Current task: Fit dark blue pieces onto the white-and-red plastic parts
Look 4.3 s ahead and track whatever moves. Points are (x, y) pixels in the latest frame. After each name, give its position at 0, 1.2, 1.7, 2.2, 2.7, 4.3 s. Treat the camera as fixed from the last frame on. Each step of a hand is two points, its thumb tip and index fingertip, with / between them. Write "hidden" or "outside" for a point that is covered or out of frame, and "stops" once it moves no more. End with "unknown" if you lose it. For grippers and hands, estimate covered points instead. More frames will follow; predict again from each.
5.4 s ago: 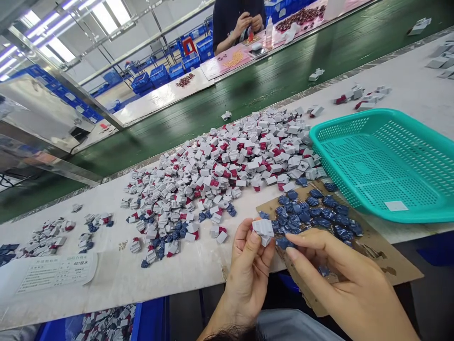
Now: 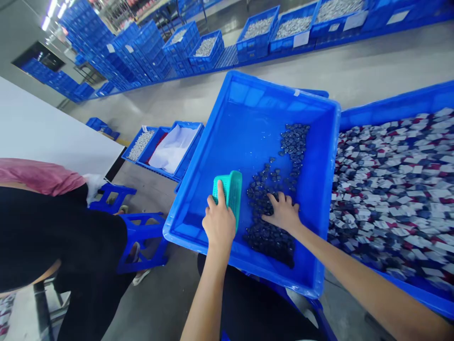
teal plastic basket: (228, 197) (243, 212) (244, 214) (232, 224) (227, 223) (230, 216)
bunch of dark blue pieces: (264, 201) (254, 206) (252, 212) (239, 221) (233, 219) (233, 212)
left hand: (223, 210)/(220, 183) (236, 208)/(226, 186) (226, 213)/(219, 198) (213, 223)/(206, 207) (210, 222)/(201, 206) (210, 225)/(207, 214)
right hand: (262, 209)/(270, 195) (250, 206)/(256, 197) (278, 173)/(285, 163) (265, 231)/(270, 228) unknown

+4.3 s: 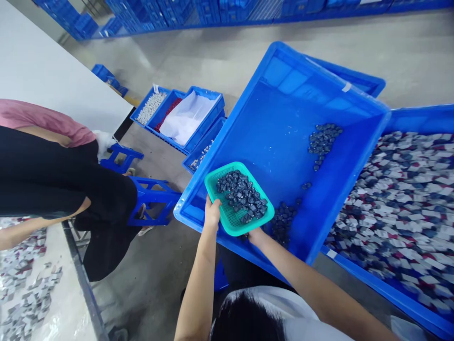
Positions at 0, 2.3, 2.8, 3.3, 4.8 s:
teal plastic basket: (239, 197) outside outside hidden hidden
bunch of dark blue pieces: (242, 194) outside (117, 336) hidden hidden
left hand: (219, 202)/(217, 191) outside outside unknown

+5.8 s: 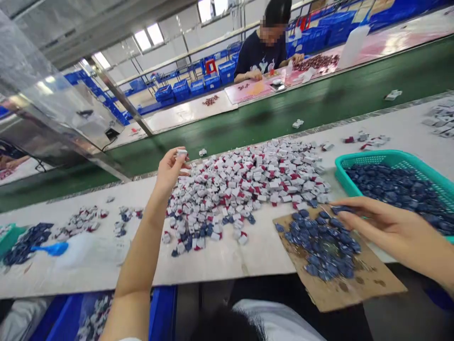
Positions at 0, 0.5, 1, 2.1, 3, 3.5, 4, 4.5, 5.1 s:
white-and-red plastic part: (182, 153) (245, 243) (240, 223) (245, 230) (216, 227) (152, 238) hidden hidden hidden
dark blue piece: hidden hidden hidden (255, 219) (225, 220) (156, 232) hidden hidden hidden
white-and-red plastic part: (298, 124) (298, 124) (298, 124) (298, 124) (298, 124) (236, 146) hidden hidden (257, 147)
white-and-red plastic part: (203, 152) (203, 152) (203, 152) (203, 152) (203, 152) (203, 152) (203, 152) (196, 156) (188, 161)
left hand: (186, 155)/(185, 150) (248, 239)/(245, 246) (239, 217)/(246, 226) (253, 231)/(255, 225) (217, 227)/(214, 234) (155, 234)/(156, 233) outside (146, 162)/(141, 163) (189, 159)/(190, 154)
right hand: (341, 216)/(336, 208) (334, 251)/(333, 251) (329, 241)/(333, 246) (261, 220)/(259, 225) (236, 208)/(234, 214) (230, 146)/(231, 144) unknown

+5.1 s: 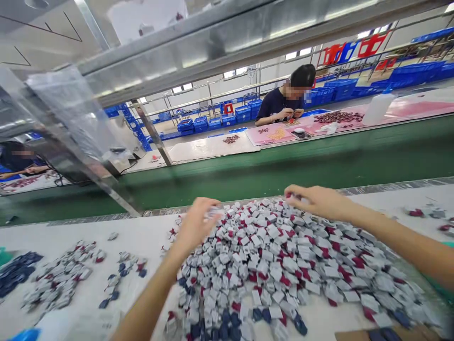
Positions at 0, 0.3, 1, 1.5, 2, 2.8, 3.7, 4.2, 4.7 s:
white-and-red plastic part: (215, 212) (231, 235) outside outside outside (309, 338) (306, 335) outside outside
left hand: (216, 210)/(216, 202) (276, 244)/(271, 220) outside outside/(310, 333) outside outside/(321, 339) outside outside outside
right hand: (287, 197)/(288, 196) (279, 235)/(277, 218) outside outside outside outside outside outside outside

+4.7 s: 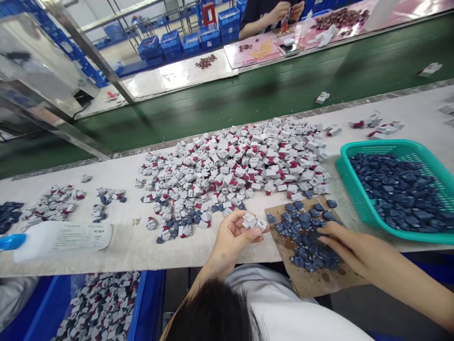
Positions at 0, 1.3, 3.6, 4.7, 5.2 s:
white-and-red plastic part: (254, 223) (259, 233) hidden hidden hidden
white-and-red plastic part: (323, 98) (323, 98) (246, 113) (252, 198) (272, 226)
left hand: (266, 228)/(254, 219) (271, 244)/(263, 233) (248, 117)/(244, 113) (262, 204)/(256, 198) (286, 232)/(278, 224)
right hand: (321, 239)/(322, 242) (271, 208)/(265, 221) (387, 199)/(378, 194) (322, 241)/(320, 248) (323, 240)/(327, 249)

